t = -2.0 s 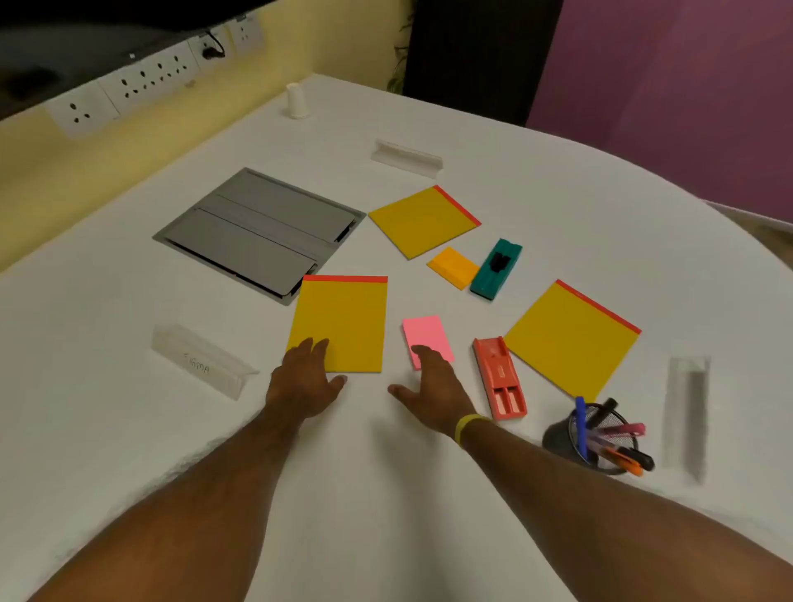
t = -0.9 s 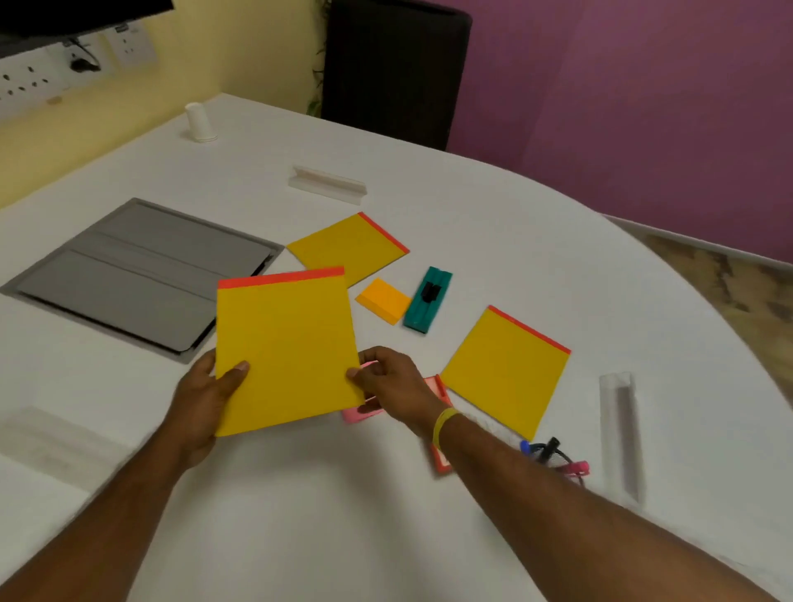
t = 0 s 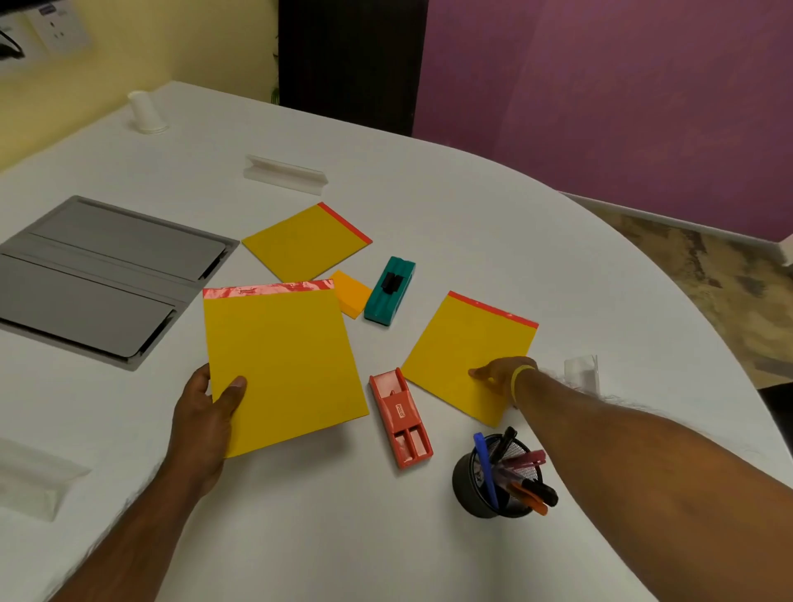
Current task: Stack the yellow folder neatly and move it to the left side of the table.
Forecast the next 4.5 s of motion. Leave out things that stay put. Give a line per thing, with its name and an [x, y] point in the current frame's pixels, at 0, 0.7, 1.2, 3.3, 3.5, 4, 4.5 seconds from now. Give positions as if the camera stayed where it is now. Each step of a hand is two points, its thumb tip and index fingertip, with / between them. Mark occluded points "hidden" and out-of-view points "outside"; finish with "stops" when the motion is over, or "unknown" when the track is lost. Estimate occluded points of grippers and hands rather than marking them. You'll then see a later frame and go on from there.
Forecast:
yellow folder with red strip: [283, 365] [265, 397] [96, 430] [62, 294] [55, 300] outside outside
yellow folder with red strip: [471, 355] [400, 387] [203, 477] [114, 320] [110, 326] outside outside
yellow folder with red strip: [306, 242] [306, 242] [306, 242] [298, 229] [294, 219] [213, 383] [195, 547]
left hand: [238, 379]/[232, 357] [244, 404]/[244, 376] [124, 463]/[157, 430] [95, 331]/[95, 305] [91, 337]/[96, 311] outside/[23, 377] outside/[53, 567]
right hand: [465, 368]/[500, 370] [449, 367]/[441, 349] [292, 425]/[298, 398] [287, 252]/[300, 242] [283, 264]/[295, 253] [218, 458]/[222, 423] outside/[195, 574]

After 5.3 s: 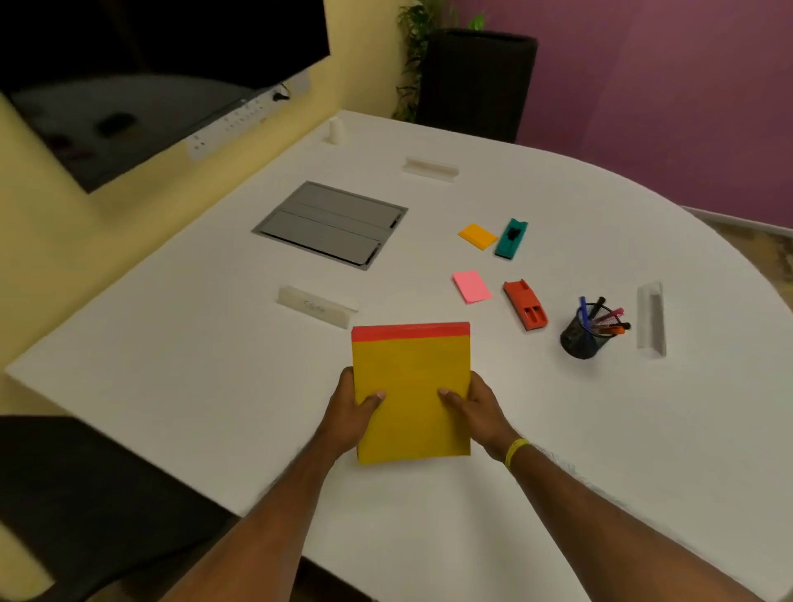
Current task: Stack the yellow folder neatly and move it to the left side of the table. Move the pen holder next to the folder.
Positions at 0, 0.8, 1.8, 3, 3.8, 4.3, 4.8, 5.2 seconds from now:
yellow folder with red strip: [413, 392] [200, 405] [140, 281] [212, 227] stops
left hand: [377, 389]/[364, 368] [94, 434]/[107, 391] [78, 277]/[92, 266] [136, 268]/[147, 250] [124, 271]/[140, 251] [112, 295]/[135, 264] [127, 370]/[153, 310] [226, 479]/[259, 382]
right hand: [440, 385]/[444, 371] [205, 412]/[227, 395] [117, 303]/[147, 285] [206, 238]/[216, 232] [190, 272]/[219, 251] [171, 332]/[216, 303] [223, 428]/[282, 385] [322, 551]/[404, 502]

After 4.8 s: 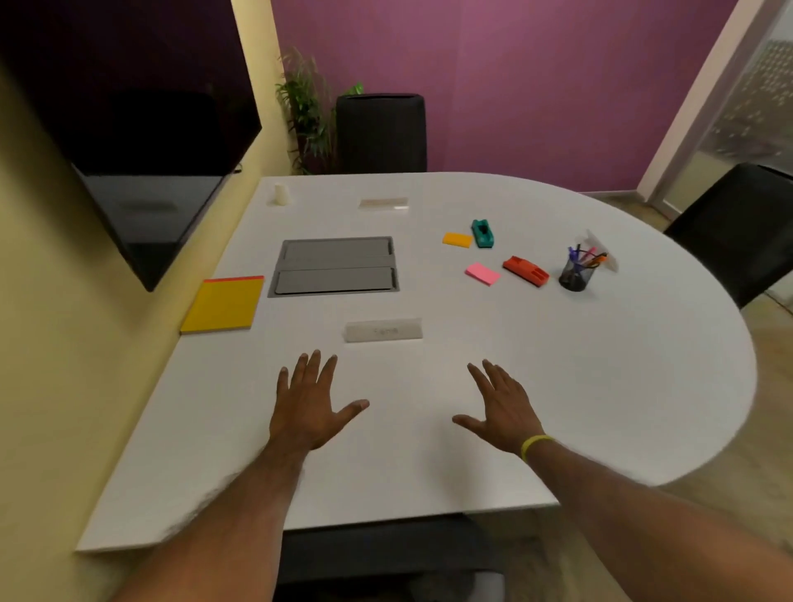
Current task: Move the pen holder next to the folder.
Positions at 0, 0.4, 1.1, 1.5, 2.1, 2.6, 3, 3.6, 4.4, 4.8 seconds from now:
black mesh pen holder with pens: [577, 271] [577, 271] [577, 271] [577, 271] [576, 271] [571, 277] [569, 290] [529, 361] [333, 380] [246, 370]
left hand: [374, 399]/[340, 353] [560, 400]/[509, 343] [664, 326]/[621, 288] [655, 281]/[601, 260] [596, 277]/[554, 262] [592, 286]/[549, 273] [588, 310]/[539, 295] [539, 400]/[465, 364] [264, 423]/[206, 389] [187, 415]/[159, 386]
right hand: [461, 415]/[481, 362] [621, 425]/[642, 368] [706, 354]/[726, 312] [671, 300]/[683, 265] [594, 262]/[592, 235] [588, 269]/[578, 247] [588, 289]/[576, 263] [549, 374]/[528, 324] [323, 391]/[320, 341] [224, 377]/[237, 334]

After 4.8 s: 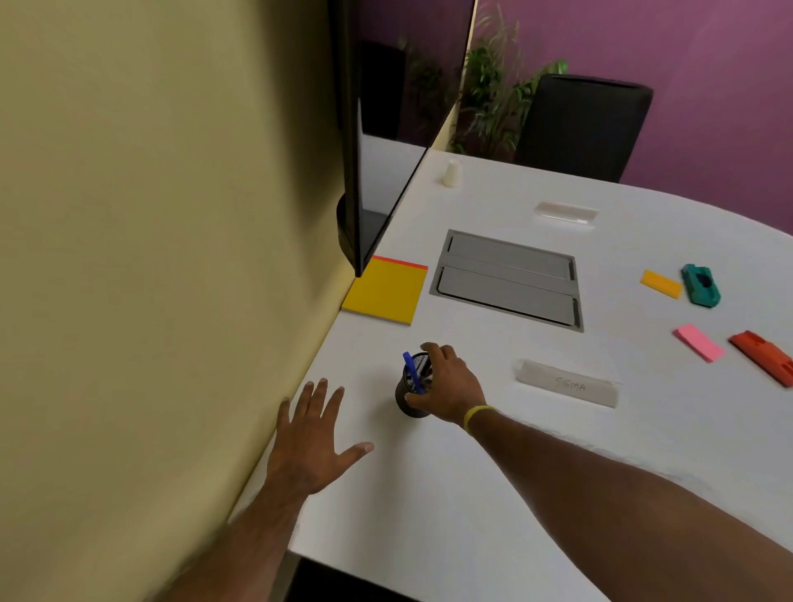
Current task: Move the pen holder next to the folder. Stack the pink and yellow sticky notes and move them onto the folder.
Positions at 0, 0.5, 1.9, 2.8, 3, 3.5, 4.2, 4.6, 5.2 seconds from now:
black mesh pen holder with pens: [415, 386] [414, 325] [437, 302] stops
pink sticky note pad: [699, 343] [699, 343] [699, 343] [699, 343] [699, 343] [699, 343] [699, 343] [692, 339] [676, 334]
left hand: [370, 438]/[337, 382] [359, 404]/[338, 365] [401, 406]/[386, 353] outside outside outside [782, 386]/[732, 338] [734, 358]/[690, 321] [678, 323]/[666, 316]
right hand: [403, 396]/[421, 345] [398, 328]/[421, 295] [455, 354]/[488, 312] outside outside outside [788, 391]/outside [711, 348]/[718, 326] [690, 321]/[684, 323]

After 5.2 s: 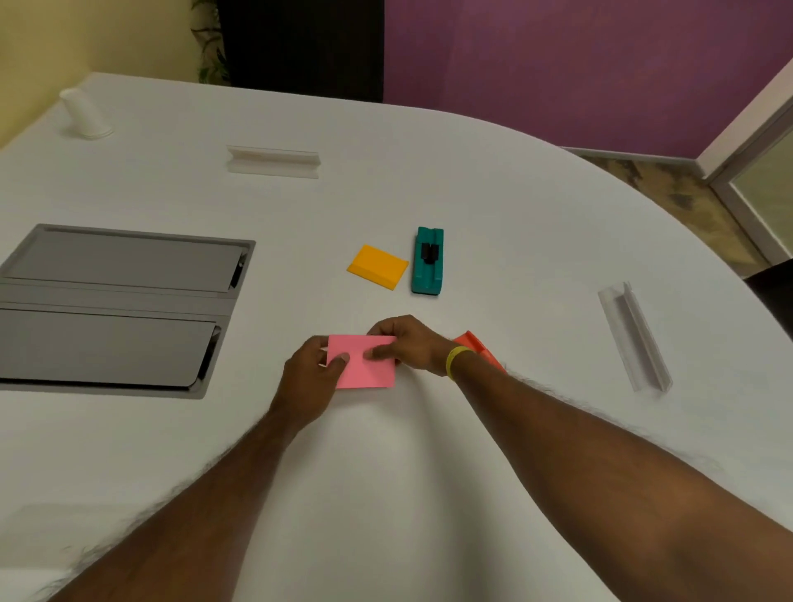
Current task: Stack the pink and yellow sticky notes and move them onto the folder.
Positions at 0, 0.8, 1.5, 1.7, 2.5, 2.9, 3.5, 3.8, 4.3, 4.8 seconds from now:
pink sticky note pad: [361, 361] [313, 344] [308, 416] [319, 479] hidden hidden outside outside outside outside
yellow-orange sticky note pad: [378, 266] [363, 275] [390, 382] [387, 464] hidden hidden hidden outside outside outside
left hand: [341, 354]/[333, 341] [285, 342]/[289, 338] [257, 435]/[265, 416] [258, 524]/[263, 495] unknown
right hand: [361, 346]/[364, 346] [351, 294]/[376, 263] [389, 398]/[408, 365] [392, 489]/[388, 459] unknown

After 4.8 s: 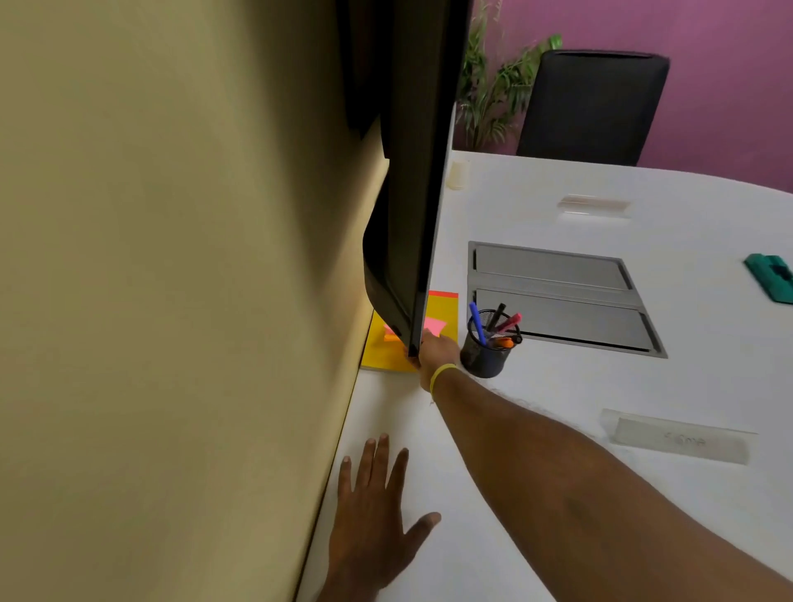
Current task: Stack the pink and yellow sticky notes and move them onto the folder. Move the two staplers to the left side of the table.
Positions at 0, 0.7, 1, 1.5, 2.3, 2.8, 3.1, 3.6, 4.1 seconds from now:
yellow-orange sticky note pad: [393, 338] [409, 336] [409, 336] [409, 336] [409, 336] [409, 336] hidden hidden hidden
left hand: [440, 507]/[403, 454] [463, 511]/[417, 451] [556, 581]/[480, 461] outside unknown
right hand: [427, 331]/[428, 335] [494, 416]/[500, 408] [614, 515]/[613, 474] outside outside outside outside outside outside

